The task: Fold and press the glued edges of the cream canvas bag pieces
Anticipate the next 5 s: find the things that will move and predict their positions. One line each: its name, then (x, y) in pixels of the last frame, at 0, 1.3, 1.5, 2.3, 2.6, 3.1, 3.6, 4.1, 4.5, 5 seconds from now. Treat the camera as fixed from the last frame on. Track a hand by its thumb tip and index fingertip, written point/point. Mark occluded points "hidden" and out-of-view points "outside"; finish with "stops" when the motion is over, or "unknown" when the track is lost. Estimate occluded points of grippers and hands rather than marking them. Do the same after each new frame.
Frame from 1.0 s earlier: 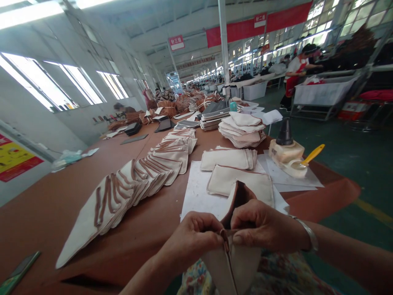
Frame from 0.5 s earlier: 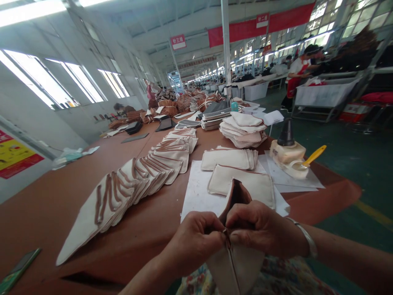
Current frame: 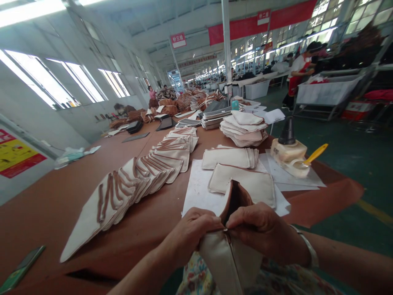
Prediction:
cream canvas pouch with brown lining: (234, 246) (240, 249) (241, 250) (240, 250) (238, 248) (232, 224) (243, 223) (195, 227) (222, 230) (236, 218)
left hand: (221, 225)/(224, 238) (225, 238)/(227, 241) (226, 240)/(228, 243) (234, 237)/(224, 238) (227, 217)/(226, 237) (228, 239)/(227, 243) (262, 245)/(258, 204) (170, 165)/(192, 184) (218, 228)/(209, 224) (234, 209)/(231, 213)
right hand: (233, 233)/(229, 235) (246, 219)/(238, 239) (242, 233)/(244, 244) (238, 236)/(243, 239) (241, 232)/(247, 237) (254, 176)/(254, 180) (213, 197)/(209, 196) (212, 203)/(207, 204) (236, 221)/(224, 212) (238, 203)/(240, 211)

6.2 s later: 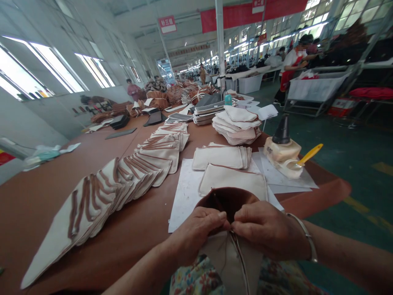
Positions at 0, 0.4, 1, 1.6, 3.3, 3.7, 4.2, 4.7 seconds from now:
cream canvas pouch with brown lining: (231, 246) (238, 250) (237, 250) (186, 166) (236, 117) stops
cream canvas pouch with brown lining: (233, 180) (233, 180) (233, 180) (233, 180) (221, 237) (215, 260) (206, 277) (223, 277)
left hand: (229, 217)/(227, 234) (237, 238)/(230, 245) (233, 240)/(233, 255) (186, 196)/(176, 176) unknown
right hand: (241, 236)/(236, 237) (243, 213)/(243, 229) (242, 241)/(250, 248) (217, 128)/(217, 138) (227, 227)/(235, 221) (220, 227)/(215, 225) (214, 230)/(220, 240) (216, 243)/(220, 240)

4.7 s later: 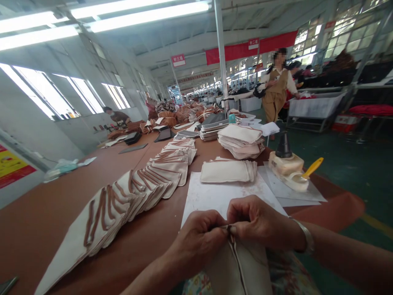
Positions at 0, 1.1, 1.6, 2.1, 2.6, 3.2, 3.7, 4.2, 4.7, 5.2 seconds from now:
cream canvas pouch with brown lining: (238, 261) (248, 276) (254, 276) (261, 273) (216, 268) (220, 252) (235, 258) (241, 262) (244, 265) (245, 268)
left hand: (227, 234)/(225, 241) (243, 252)/(236, 255) (227, 225)/(233, 241) (239, 248)/(234, 267) (230, 239)/(213, 249) (214, 248)/(211, 238) (246, 257)/(233, 248) (234, 246)/(237, 251) (229, 242)/(231, 254) (241, 250)/(239, 254)
right hand: (230, 233)/(233, 233) (246, 247)/(256, 256) (242, 240)/(252, 246) (246, 233)/(254, 240) (231, 240)/(225, 219) (234, 218)/(231, 217) (241, 234)/(244, 238) (243, 231)/(245, 240) (240, 242)/(241, 244) (246, 245)/(244, 250)

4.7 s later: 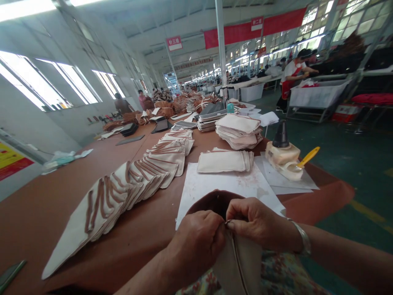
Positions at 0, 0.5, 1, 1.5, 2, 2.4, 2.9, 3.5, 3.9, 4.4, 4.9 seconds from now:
cream canvas pouch with brown lining: (233, 248) (234, 250) (234, 254) (237, 255) (219, 234) (199, 148) (238, 118) stops
small stack of cream canvas pouches: (225, 161) (225, 161) (225, 161) (225, 161) (225, 161) (225, 161) (225, 161) (210, 150) (206, 162) (227, 196) (230, 191)
left hand: (220, 228)/(221, 239) (231, 235)/(229, 239) (236, 236)/(230, 243) (235, 243)/(227, 249) (208, 209)/(206, 215) (197, 184)/(191, 170) (220, 195)/(219, 184) (227, 196)/(223, 184) (222, 220)/(222, 207) (238, 186)/(236, 178) (241, 183)/(237, 177)
right hand: (230, 228)/(231, 230) (235, 231)/(233, 235) (249, 244)/(238, 244) (241, 243)/(251, 248) (234, 209)/(222, 189) (223, 125)/(223, 130) unknown

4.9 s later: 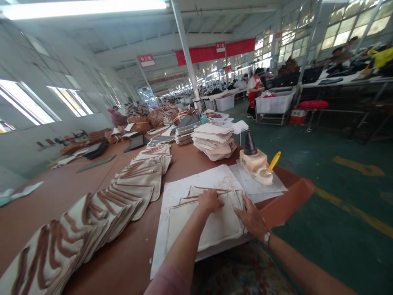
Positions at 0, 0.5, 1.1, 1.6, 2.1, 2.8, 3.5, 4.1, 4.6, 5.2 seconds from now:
cream canvas pouch with brown lining: (204, 223) (205, 227) outside outside outside outside outside outside outside outside
left hand: (220, 200)/(216, 194) (218, 209)/(217, 205) outside outside/(164, 293) (166, 283)/(171, 279) (172, 276)/(176, 276) (167, 284)/(169, 289) (171, 291)/(181, 291) (173, 275)/(173, 294) (176, 294)/(181, 294)
right hand: (237, 208)/(241, 194) (238, 209)/(240, 196) (200, 263)/(179, 250) outside (165, 271)/(172, 271) (177, 271)/(182, 267) (184, 279)/(181, 286) (189, 280)/(189, 281) (181, 289)/(184, 289) (188, 292)/outside

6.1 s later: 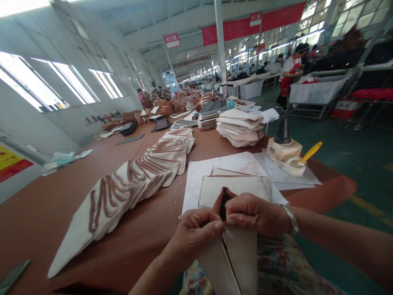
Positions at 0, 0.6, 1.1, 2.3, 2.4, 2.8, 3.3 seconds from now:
cream canvas pouch with brown lining: (228, 247) (231, 251) (228, 252) (226, 256) (228, 251) (232, 245) (234, 246)
left hand: (224, 226)/(218, 235) (226, 231)/(218, 241) (201, 255)/(190, 252) (230, 260)/(227, 237) (233, 255)/(226, 230) (236, 229)/(223, 228) (239, 231)/(228, 232)
right hand: (228, 222)/(238, 231) (232, 232)/(241, 235) (242, 222)/(239, 222) (219, 206)/(207, 204) (225, 211)/(223, 214) (239, 225)/(241, 224) (236, 215)/(238, 224)

